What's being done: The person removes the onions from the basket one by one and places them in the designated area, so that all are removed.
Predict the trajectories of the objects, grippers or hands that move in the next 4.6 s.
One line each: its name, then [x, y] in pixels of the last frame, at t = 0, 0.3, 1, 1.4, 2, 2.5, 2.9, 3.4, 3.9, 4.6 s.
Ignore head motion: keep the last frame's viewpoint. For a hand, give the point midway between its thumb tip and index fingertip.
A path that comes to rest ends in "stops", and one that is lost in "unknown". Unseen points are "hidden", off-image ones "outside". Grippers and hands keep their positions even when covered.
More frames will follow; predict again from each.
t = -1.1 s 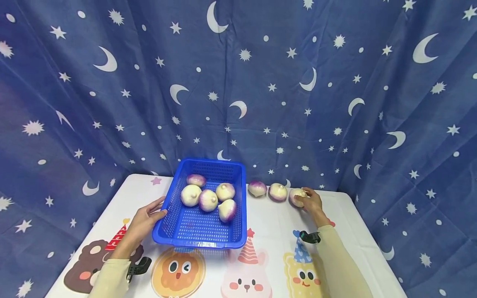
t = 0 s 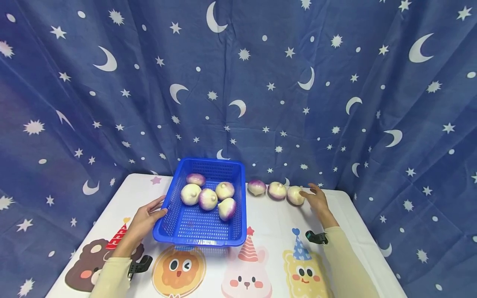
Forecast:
right hand: [304, 188] [308, 185] [300, 185] [284, 187] [257, 196] [239, 201] [228, 200] [216, 193] [208, 192] [203, 192]

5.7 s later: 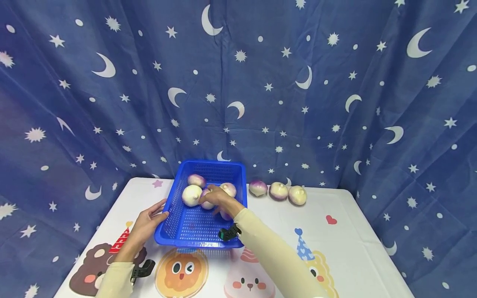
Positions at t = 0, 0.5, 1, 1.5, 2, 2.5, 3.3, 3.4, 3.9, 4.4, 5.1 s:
white and purple onion: [208, 199] [206, 200] [194, 218] [193, 216] [195, 209] [205, 203] [233, 194] [237, 194] [256, 195] [264, 198] [259, 201]
right hand: [203, 195] [204, 198] [195, 213] [195, 212] [198, 204] [208, 198] [237, 190] [241, 190] [259, 192] [268, 194] [262, 196]

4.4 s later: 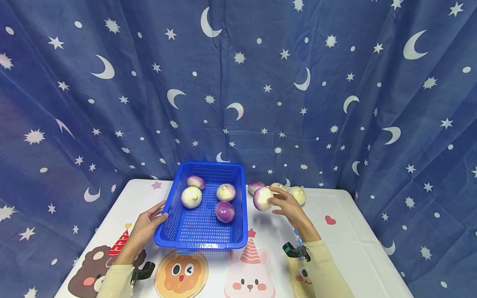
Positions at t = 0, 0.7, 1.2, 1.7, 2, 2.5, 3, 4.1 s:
right hand: [267, 194] [262, 197] [257, 199] [262, 196] [266, 194] [266, 188] [255, 188] [221, 202]

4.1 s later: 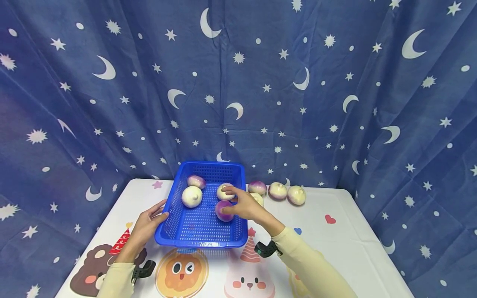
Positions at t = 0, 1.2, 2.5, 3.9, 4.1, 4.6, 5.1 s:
onion with deep purple base: [224, 211] [224, 212] [214, 215] [212, 200] [216, 199] [232, 197] [246, 196]
right hand: [221, 201] [216, 208] [207, 213] [210, 197] [215, 194] [232, 192] [246, 192]

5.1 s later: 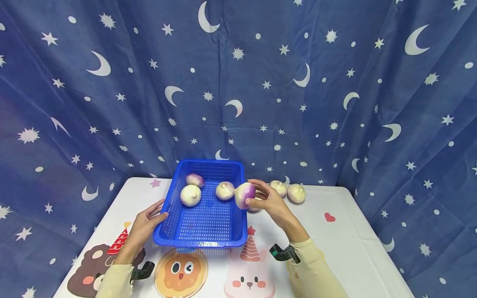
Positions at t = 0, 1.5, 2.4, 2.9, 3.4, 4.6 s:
onion with deep purple base: [245, 195] [275, 201] [278, 203] [277, 205] [275, 204] [271, 203]
right hand: [246, 192] [278, 198] [278, 200] [276, 201] [276, 201] [270, 190]

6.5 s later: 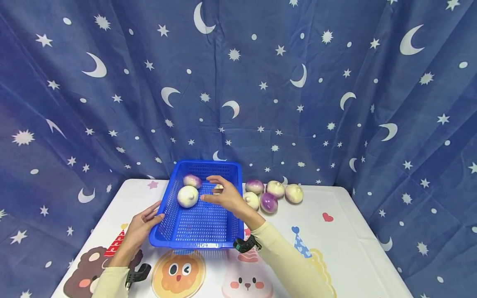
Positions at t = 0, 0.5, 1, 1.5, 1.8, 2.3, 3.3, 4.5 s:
mostly white onion: [188, 196] [188, 196] [188, 196] [188, 197] [187, 198] [187, 199] [178, 185] [216, 190]
right hand: [203, 188] [194, 186] [192, 188] [187, 192] [186, 194] [184, 200] [175, 186] [215, 191]

